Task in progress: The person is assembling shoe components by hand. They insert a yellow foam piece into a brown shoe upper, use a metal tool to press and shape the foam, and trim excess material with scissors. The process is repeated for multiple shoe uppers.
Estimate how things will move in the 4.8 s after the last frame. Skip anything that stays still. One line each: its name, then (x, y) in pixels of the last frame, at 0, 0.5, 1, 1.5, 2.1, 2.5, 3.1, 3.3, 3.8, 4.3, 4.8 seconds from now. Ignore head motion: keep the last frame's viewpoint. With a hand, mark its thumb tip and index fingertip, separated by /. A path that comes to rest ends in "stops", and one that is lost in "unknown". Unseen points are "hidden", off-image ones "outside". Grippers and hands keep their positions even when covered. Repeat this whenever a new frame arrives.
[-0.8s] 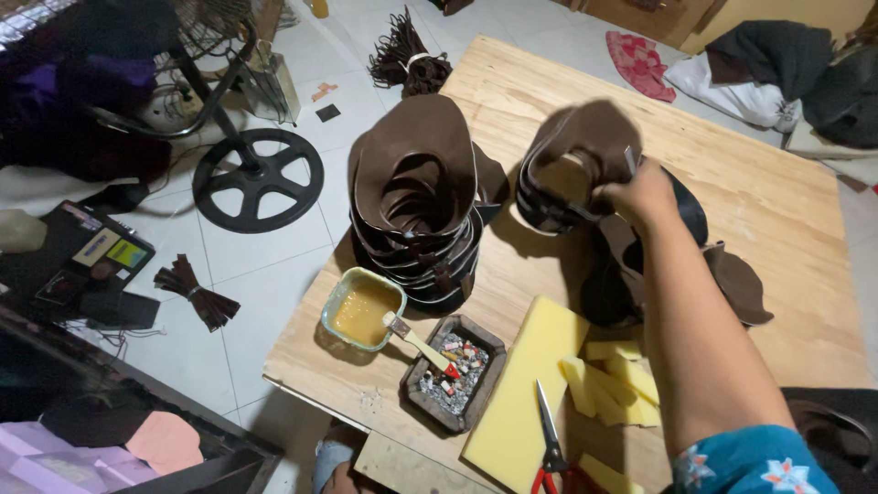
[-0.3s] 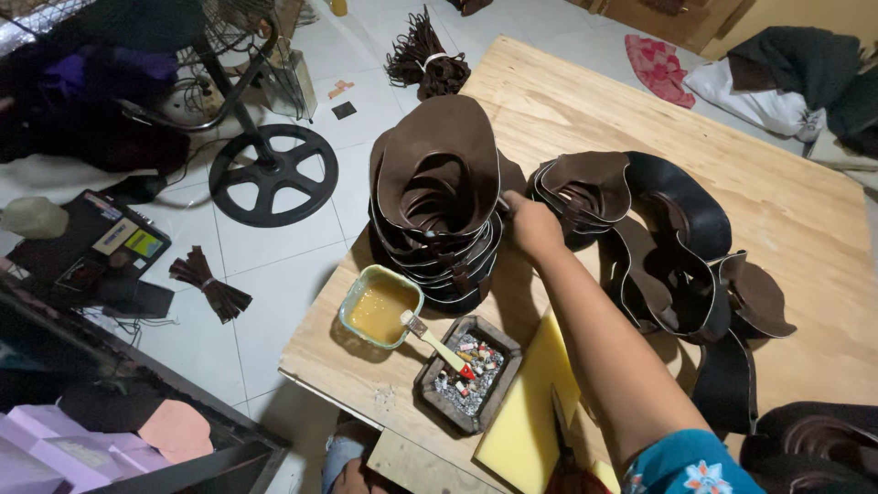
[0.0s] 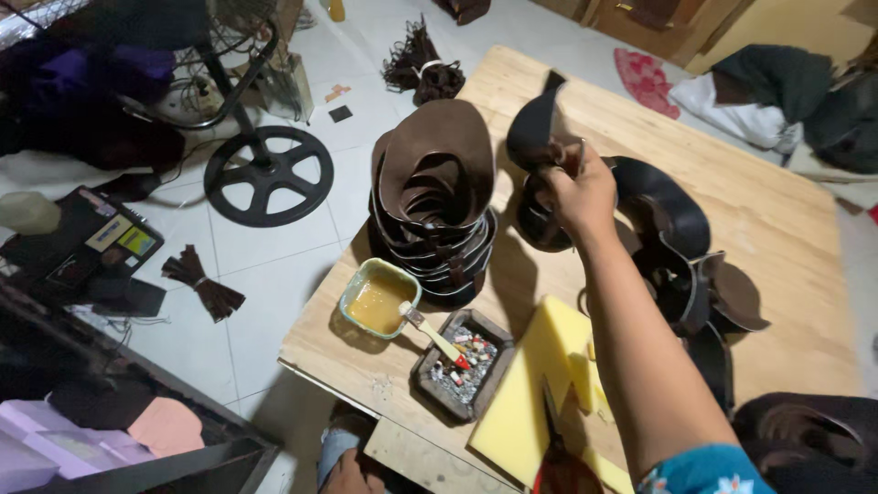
brown and black shoe upper: (539, 132) (517, 370) (507, 486) outside (463, 431) (514, 388) (490, 440) (442, 411) (519, 486) (465, 425) (624, 436)
red-handled scissors: (554, 442) (554, 442) (554, 442) (554, 442) (554, 442) (554, 442) (554, 442) (554, 442) (554, 442) (552, 427) outside
thin metal tool: (580, 159) outside outside outside (598, 400) (614, 429) (616, 435) (599, 409) (600, 423) (601, 410) (624, 493)
left hand: (383, 454)/(358, 413) (383, 465)/(381, 441) outside outside outside/(434, 443) (478, 493)/(478, 443) outside outside/(480, 470) outside/(459, 463) (487, 454)/(475, 433) (571, 450)/(573, 423)
right hand: (546, 167)/(552, 160) outside outside outside (585, 410)/(603, 377) (581, 471)/(574, 451) (581, 487)/(577, 458) (591, 441)/(567, 416) (526, 480)/(538, 457) (558, 476)/(564, 444) outside

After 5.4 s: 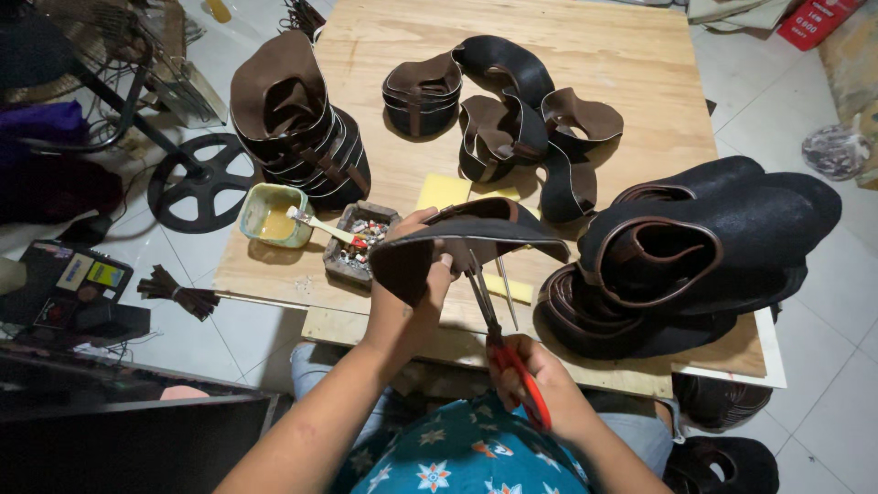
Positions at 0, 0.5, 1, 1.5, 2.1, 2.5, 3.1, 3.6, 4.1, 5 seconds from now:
brown and black shoe upper: (453, 247) (428, 249) (397, 244) (301, 330) (393, 330) (379, 347) (394, 337) (399, 342) (396, 330) (401, 331)
red-handled scissors: (495, 336) (491, 336) (485, 335) (447, 301) (402, 285) stops
thin metal tool: (508, 292) (508, 290) (508, 292) (503, 267) (501, 259) (500, 259) (517, 269) (504, 253) (507, 249) (501, 243)
small yellow foam strip: (518, 213) (518, 213) (518, 213) (518, 213) (518, 213) (518, 213) (513, 206) (449, 299) (453, 291) (455, 293)
left hand: (441, 262)/(442, 236) (438, 266)/(432, 234) (429, 271)/(415, 248) (389, 335)/(370, 324) (465, 412)/(467, 416) (446, 317)/(447, 313) (436, 316)/(434, 305) (447, 313)/(442, 302) (442, 292)/(437, 289) (454, 306)/(438, 292)
right hand: (503, 370)/(492, 358) (496, 374)/(499, 365) (500, 372)/(499, 362) (472, 335)/(481, 311) (477, 305)/(477, 307) (466, 308)/(465, 314) (520, 213)/(525, 198) (457, 303)/(461, 290) (462, 297)/(472, 289) (462, 303)/(462, 282)

